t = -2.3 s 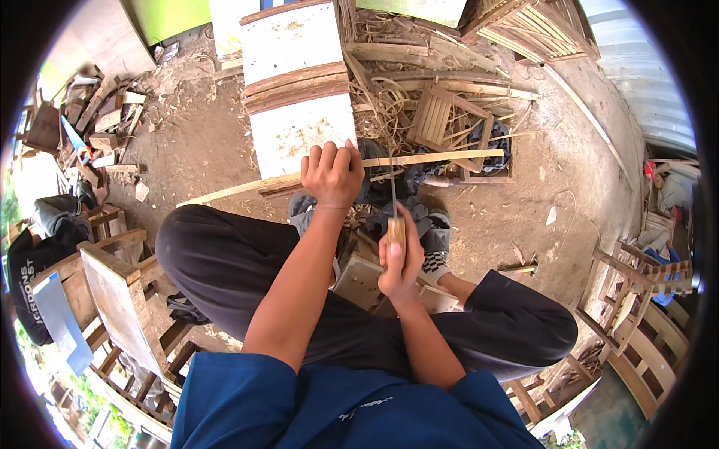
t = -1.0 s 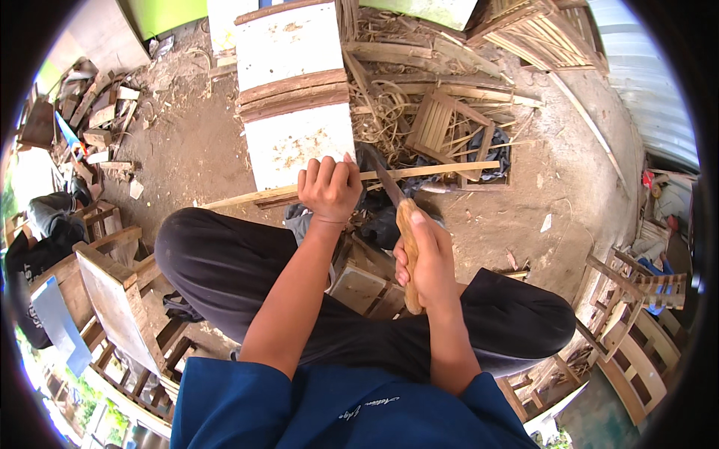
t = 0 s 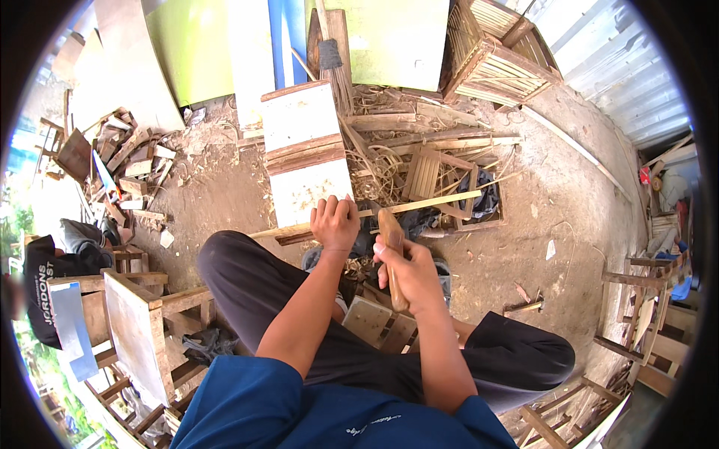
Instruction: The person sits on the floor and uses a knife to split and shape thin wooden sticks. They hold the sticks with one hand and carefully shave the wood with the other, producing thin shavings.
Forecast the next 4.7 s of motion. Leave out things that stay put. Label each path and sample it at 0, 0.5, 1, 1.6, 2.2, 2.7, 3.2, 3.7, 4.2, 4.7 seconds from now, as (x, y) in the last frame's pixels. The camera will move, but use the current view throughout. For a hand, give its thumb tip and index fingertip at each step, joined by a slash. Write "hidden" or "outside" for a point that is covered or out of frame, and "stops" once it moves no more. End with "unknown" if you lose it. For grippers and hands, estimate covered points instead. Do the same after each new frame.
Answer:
small saw with light wooden handle: (388, 230) (381, 228) (404, 248) (394, 285) (394, 282) (395, 247) (388, 243) (384, 249) (391, 231) (389, 217)
right hand: (378, 246)/(376, 248) (377, 253)/(372, 243) (384, 274)/(389, 267) (380, 312)/(385, 312) (380, 308)/(387, 316) (384, 273)/(393, 289) (379, 262)/(382, 270) (378, 264)/(386, 256) (391, 205)/(384, 218) (376, 208)/(380, 199)

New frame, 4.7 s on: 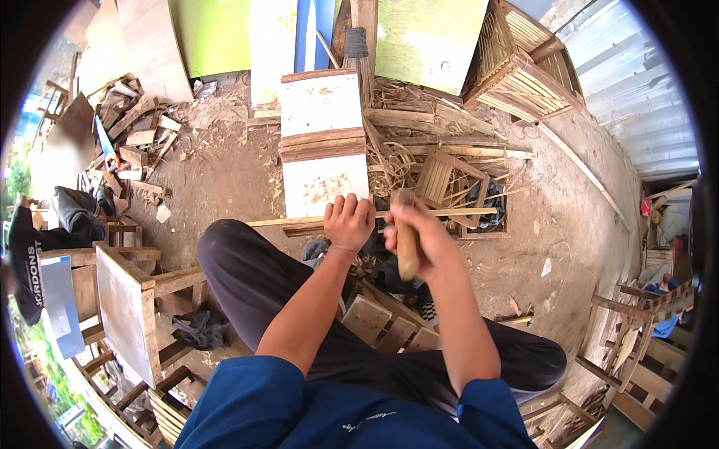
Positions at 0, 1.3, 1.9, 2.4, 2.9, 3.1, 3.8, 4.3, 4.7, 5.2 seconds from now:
long bamboo strip: (351, 217) (407, 148) (428, 164) (445, 176) (455, 188) (451, 188) (461, 200) (455, 190) (427, 191) (440, 207)
small saw with light wooden handle: (404, 222) (492, 229) (505, 232) (508, 242) (505, 264) (508, 252) (510, 267) (525, 273) (571, 275) (524, 244)
left hand: (369, 197)/(360, 212) (447, 164)/(443, 149) (472, 177)/(451, 170) (487, 190)/(459, 182) (493, 203)/(469, 193) (498, 204)/(473, 189) (506, 207)/(474, 209) (499, 184)/(460, 206) (478, 193)/(437, 194) (485, 214)/(443, 212)
right hand: (394, 212)/(397, 202) (469, 253)/(496, 214) (483, 258)/(506, 230) (487, 265)/(510, 239) (487, 276)/(511, 253) (489, 271)/(511, 248) (489, 281)/(516, 258) (499, 290)/(531, 267) (557, 270)/(574, 264) (548, 240)/(530, 223)

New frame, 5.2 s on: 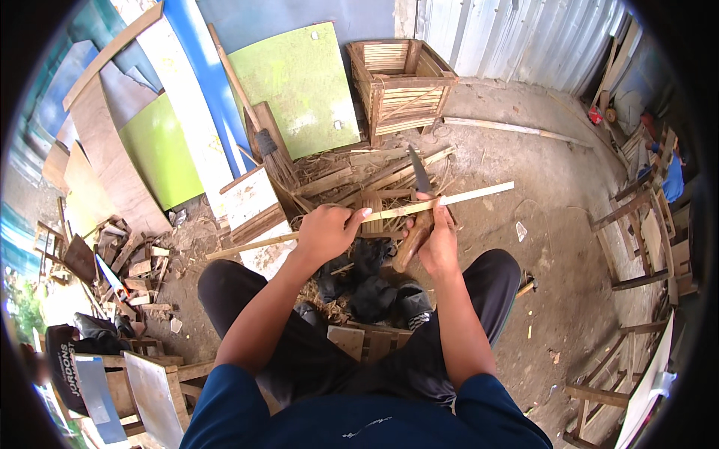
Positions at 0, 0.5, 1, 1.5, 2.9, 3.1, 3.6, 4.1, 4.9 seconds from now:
long bamboo strip: (333, 226) (338, 231) (343, 226) (324, 236) (299, 203) (297, 209) (252, 201) (254, 219) (242, 214)
short bamboo offcut: hidden hidden hidden (466, 215) (475, 224) (472, 230) (450, 233) (367, 199) (367, 199)
small saw with light wooden handle: (424, 216) (424, 222) (441, 212) (438, 220) (450, 230) (447, 244) (436, 273) (402, 222) (371, 214)
left hand: (367, 212)/(342, 229) (381, 225)/(351, 236) (383, 221)/(355, 231) (388, 218)/(357, 230) (325, 159)/(341, 174) (316, 159)/(331, 169) (200, 164)/(207, 149) (159, 210)/(165, 189) (187, 192)/(195, 184)
right hand: (442, 199)/(420, 197) (450, 201)/(428, 208) (425, 209)/(426, 210) (442, 205)/(439, 208) (456, 215)/(456, 217) (451, 227)/(452, 227) (428, 254)/(431, 251) (391, 230)/(407, 202) (308, 244)/(302, 234)

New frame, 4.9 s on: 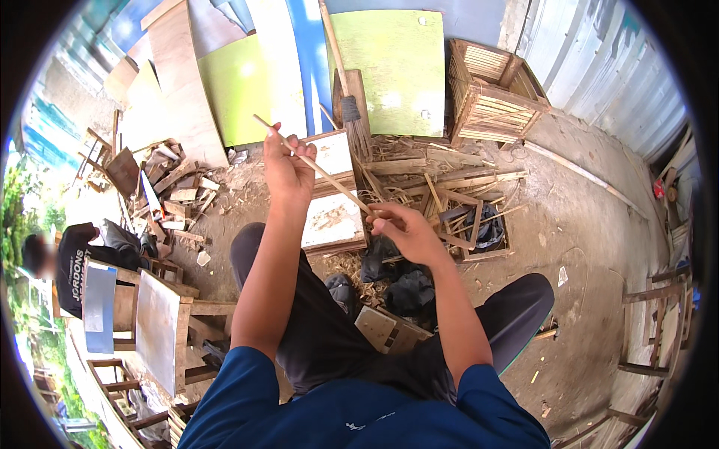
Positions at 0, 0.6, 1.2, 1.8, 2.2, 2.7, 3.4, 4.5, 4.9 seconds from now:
long bamboo strip: (320, 171) (384, 195) (457, 221) (480, 232) (429, 202) (293, 201) (287, 186) (309, 243) (310, 238)
long dark machete knife: hidden hidden hidden hidden (446, 269) (447, 271) (465, 271) (344, 247) (356, 264)
left hand: (268, 132)/(279, 127) (348, 128)/(363, 125) (459, 248)/(450, 225) (462, 246)/(463, 237) (429, 196)/(437, 210) (202, 245)/(273, 231) (208, 204)/(259, 165) (230, 260)/(282, 267) (232, 260)/(282, 263)
right hand: (377, 220)/(372, 208) (396, 218)/(395, 219) (465, 217)/(457, 221) (501, 232)/(494, 234) (443, 269)/(442, 276) (442, 261)/(436, 266) (455, 269)/(449, 271) (367, 275)/(369, 297) (370, 265)/(371, 285)

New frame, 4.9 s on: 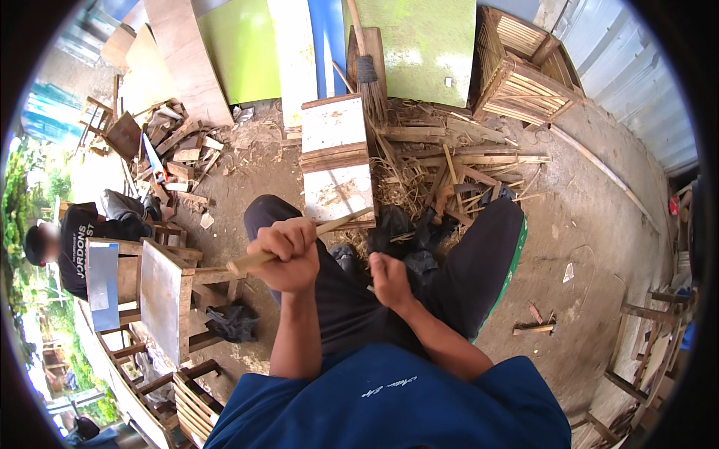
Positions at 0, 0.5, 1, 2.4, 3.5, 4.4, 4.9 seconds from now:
long bamboo strip: (312, 233) (323, 232) (324, 231) (332, 224) (330, 234) (322, 239) (326, 241)
long dark machete knife: (362, 247) (348, 225) (357, 215) (370, 218) (357, 210) (345, 214) (360, 236)
left hand: (226, 263)/(281, 259) (241, 266)/(296, 259) (233, 269)/(291, 261) (244, 264)/(294, 260) (254, 297)/(310, 276) (243, 303)/(298, 281) (244, 315)/(302, 291)
right hand: (377, 251)/(376, 269) (373, 252)/(378, 271) (373, 247)/(373, 261) (377, 244)/(382, 257) (380, 231)/(385, 250) (374, 233)/(383, 242) (376, 242)/(388, 254)

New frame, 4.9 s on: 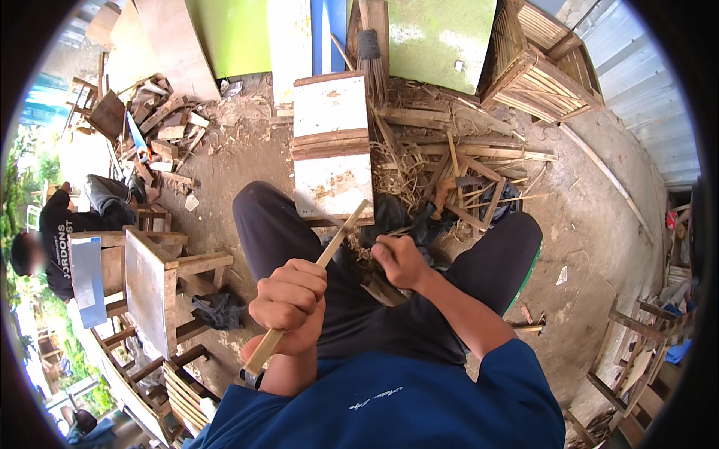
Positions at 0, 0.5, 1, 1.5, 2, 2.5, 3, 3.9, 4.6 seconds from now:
long bamboo strip: (318, 267) (315, 267) (302, 262) (288, 254) (301, 259) (302, 256) (293, 256) (285, 166) (305, 139)
long dark machete knife: (354, 236) (346, 226) (373, 212) (359, 220) (370, 215) (377, 224) (365, 198) (452, 145) (454, 160)
left hand: (229, 360)/(292, 321) (237, 370)/(303, 326) (228, 365)/(291, 322) (207, 344)/(274, 317) (221, 356)/(286, 318) (218, 351)/(286, 318) (217, 324)/(276, 296) (315, 161)/(299, 152) (309, 140)/(323, 138)
right hand: (372, 244)/(384, 255) (379, 236)/(395, 248) (393, 229)/(407, 240) (391, 241)/(403, 253) (390, 236)/(400, 246) (393, 230)/(405, 240) (391, 215)/(407, 232) (440, 184)/(421, 193) (429, 193)/(424, 188)

